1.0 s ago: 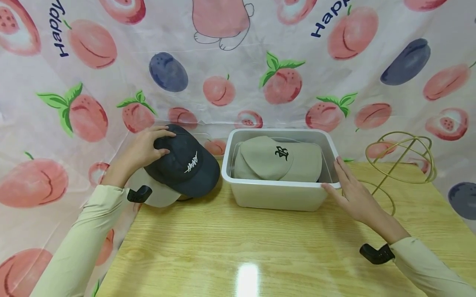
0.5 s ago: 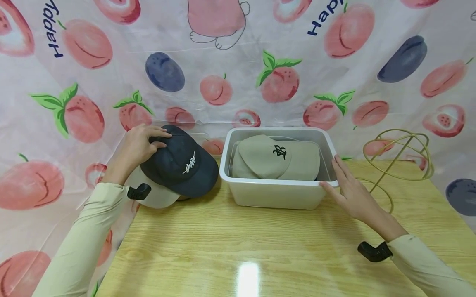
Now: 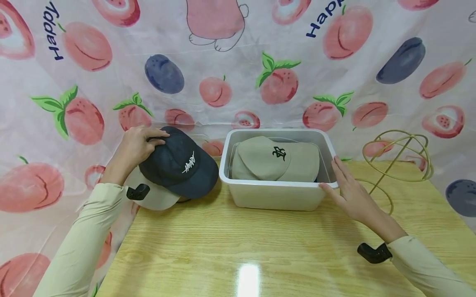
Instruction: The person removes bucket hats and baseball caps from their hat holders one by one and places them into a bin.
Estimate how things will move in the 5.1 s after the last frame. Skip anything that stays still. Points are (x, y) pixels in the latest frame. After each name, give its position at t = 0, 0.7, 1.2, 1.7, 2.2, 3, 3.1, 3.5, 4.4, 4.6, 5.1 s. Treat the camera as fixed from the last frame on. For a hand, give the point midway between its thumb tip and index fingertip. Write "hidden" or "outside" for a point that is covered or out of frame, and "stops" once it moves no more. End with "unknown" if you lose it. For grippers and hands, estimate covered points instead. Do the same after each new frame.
dark baseball cap with white logo: (179, 164) (177, 162) (175, 157) (172, 152) (173, 146) (177, 139) (179, 139) (190, 137) (225, 137) (235, 139) (250, 140)
left hand: (167, 137) (163, 131) (163, 124) (159, 118) (157, 109) (159, 95) (161, 94) (174, 88) (210, 87) (223, 89) (240, 93)

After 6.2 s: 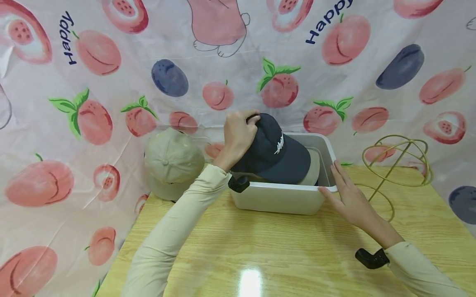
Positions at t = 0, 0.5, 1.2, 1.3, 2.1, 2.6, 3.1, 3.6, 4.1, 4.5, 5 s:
dark baseball cap with white logo: (271, 153) (276, 160) stops
left hand: (260, 115) (259, 135) (258, 149) (257, 149) (247, 152) (238, 154) (225, 158) (203, 160) (184, 162) (177, 161) (171, 167)

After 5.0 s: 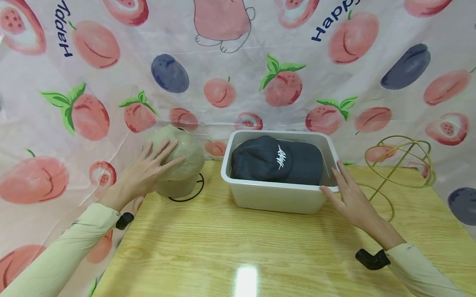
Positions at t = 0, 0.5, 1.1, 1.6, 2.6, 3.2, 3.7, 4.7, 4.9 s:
beige Colorado baseball cap: (176, 160) (178, 160) (183, 160) (182, 163) (184, 158) (190, 153) (197, 151) (231, 139) (238, 137)
left hand: (170, 165) (173, 161) (168, 162) (163, 153) (153, 129) (159, 124) (168, 123) (201, 111) (209, 112)

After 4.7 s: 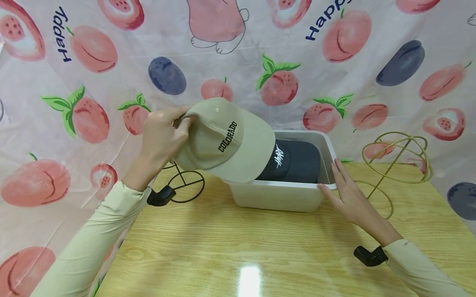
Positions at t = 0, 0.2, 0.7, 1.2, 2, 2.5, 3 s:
beige Colorado baseball cap: (225, 139) (232, 138) (254, 140) (270, 144) (278, 152) (280, 154) (281, 156)
left hand: (197, 112) (205, 113) (230, 117) (251, 120) (263, 124) (267, 135) (258, 150)

